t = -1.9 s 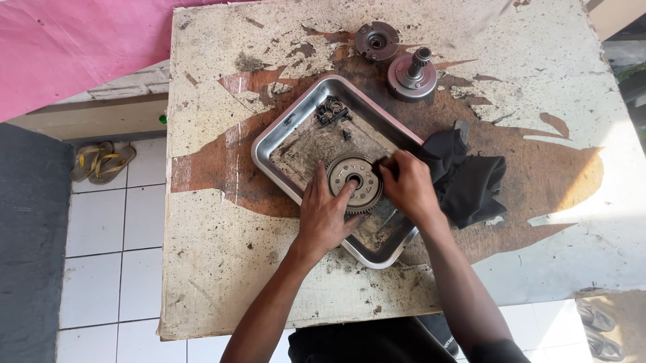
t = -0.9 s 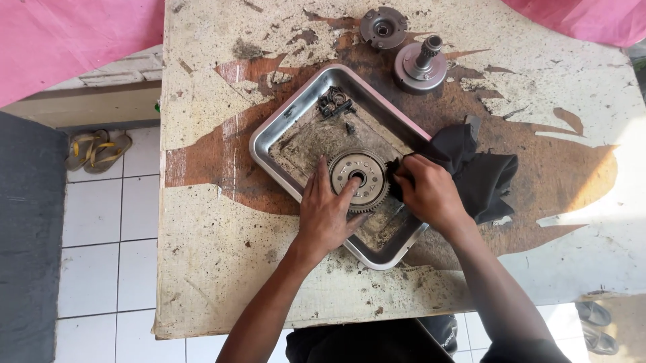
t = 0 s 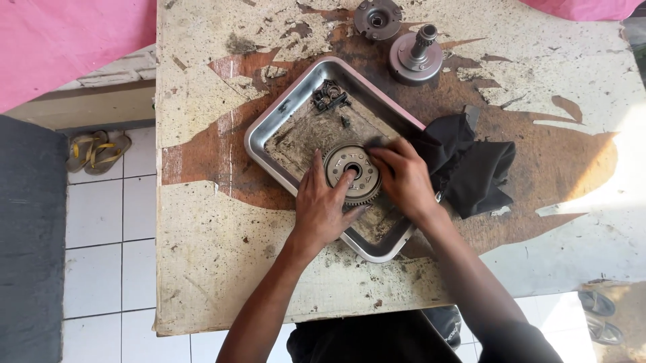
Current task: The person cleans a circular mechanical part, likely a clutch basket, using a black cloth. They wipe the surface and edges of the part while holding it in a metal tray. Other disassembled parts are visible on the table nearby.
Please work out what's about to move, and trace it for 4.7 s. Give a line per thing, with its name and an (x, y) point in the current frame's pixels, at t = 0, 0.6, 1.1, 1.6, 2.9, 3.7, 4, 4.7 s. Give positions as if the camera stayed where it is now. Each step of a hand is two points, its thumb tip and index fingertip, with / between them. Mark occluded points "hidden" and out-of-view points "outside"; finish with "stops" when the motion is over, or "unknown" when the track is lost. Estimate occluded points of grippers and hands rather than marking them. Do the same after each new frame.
left hand: (360, 206)/(352, 174) (359, 206)/(351, 173) (342, 204)/(352, 171) (369, 204)/(351, 173) (356, 204)/(353, 173) (352, 206)/(356, 174) (349, 207)/(361, 177) (343, 208)/(358, 175)
right hand: (371, 160)/(369, 154) (374, 169)/(371, 156) (443, 175)/(444, 162) (383, 192)/(379, 184) (380, 166)/(383, 162) (382, 153)/(381, 150) (397, 191)/(395, 188) (396, 164)/(389, 157)

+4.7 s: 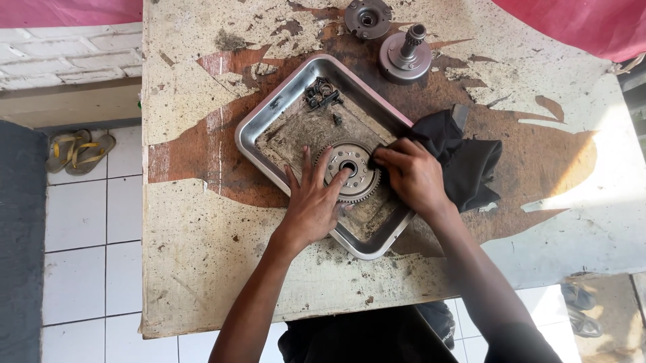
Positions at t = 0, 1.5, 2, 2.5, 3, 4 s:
black cloth: (455, 159) (448, 160) (450, 159) (443, 164) (450, 156) (454, 157)
right hand: (382, 161)/(376, 155) (383, 188)/(377, 181) (380, 191)/(375, 178) (368, 216)/(362, 196) (395, 180)/(381, 169) (376, 159)/(364, 146)

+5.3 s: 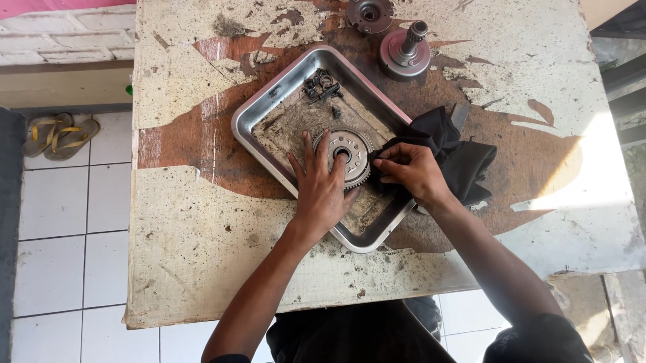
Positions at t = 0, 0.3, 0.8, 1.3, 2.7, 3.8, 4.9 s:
left hand: (357, 187)/(343, 162) (356, 185)/(343, 162) (342, 187)/(340, 157) (338, 186)/(336, 159) (335, 198)/(341, 171) (336, 199)/(342, 164) (355, 187)/(340, 159)
right hand: (374, 163)/(378, 158) (372, 161)/(376, 157) (373, 143)/(372, 138) (339, 122)/(337, 119) (368, 149)/(370, 145) (382, 175)/(384, 171) (374, 161)/(376, 154)

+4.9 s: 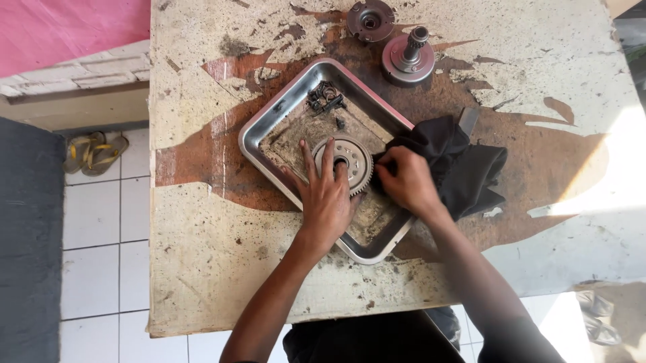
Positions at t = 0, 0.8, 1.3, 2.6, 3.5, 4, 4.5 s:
black cloth: (451, 163) (451, 166) (457, 167) (459, 168) (463, 169) stops
right hand: (378, 171)/(381, 164) (380, 174)/(377, 167) (373, 154)/(373, 148) (380, 171)/(372, 157) (378, 154)/(373, 146) (387, 153)/(376, 143) (381, 153)/(376, 147)

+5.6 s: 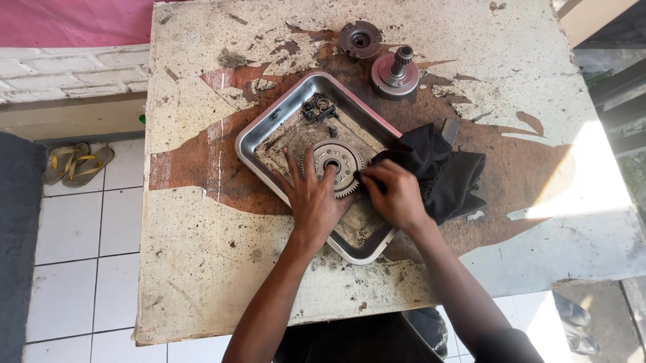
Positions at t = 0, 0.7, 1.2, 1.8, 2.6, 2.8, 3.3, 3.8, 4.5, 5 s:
left hand: (355, 196)/(336, 173) (336, 198)/(331, 169) (347, 200)/(333, 171) (334, 201)/(332, 169) (335, 202)/(330, 171) (341, 197)/(329, 172) (338, 203)/(332, 171) (344, 207)/(328, 178) (342, 203)/(325, 175) (350, 200)/(326, 172)
right hand: (365, 181)/(361, 175) (359, 175)/(358, 167) (360, 166)/(357, 159) (355, 187)/(351, 181) (345, 195)/(343, 189) (355, 167)/(356, 162) (362, 168)/(361, 161) (353, 181)/(354, 175) stops

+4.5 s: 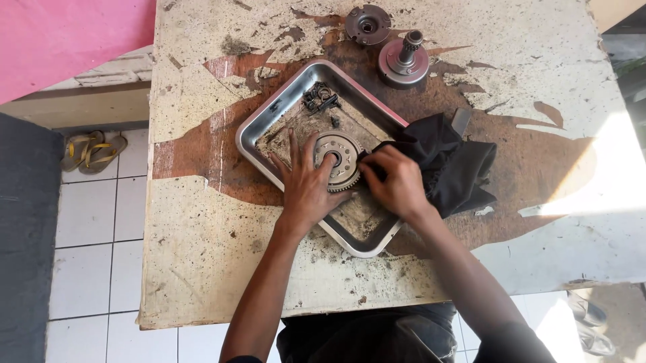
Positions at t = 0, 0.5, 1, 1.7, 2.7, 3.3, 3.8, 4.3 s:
right hand: (364, 170)/(363, 165) (369, 170)/(365, 163) (363, 182)/(359, 176) (348, 185)/(346, 177) (358, 185)/(352, 179) (363, 164)/(360, 157) (352, 186)/(346, 180) (367, 156)/(363, 150)

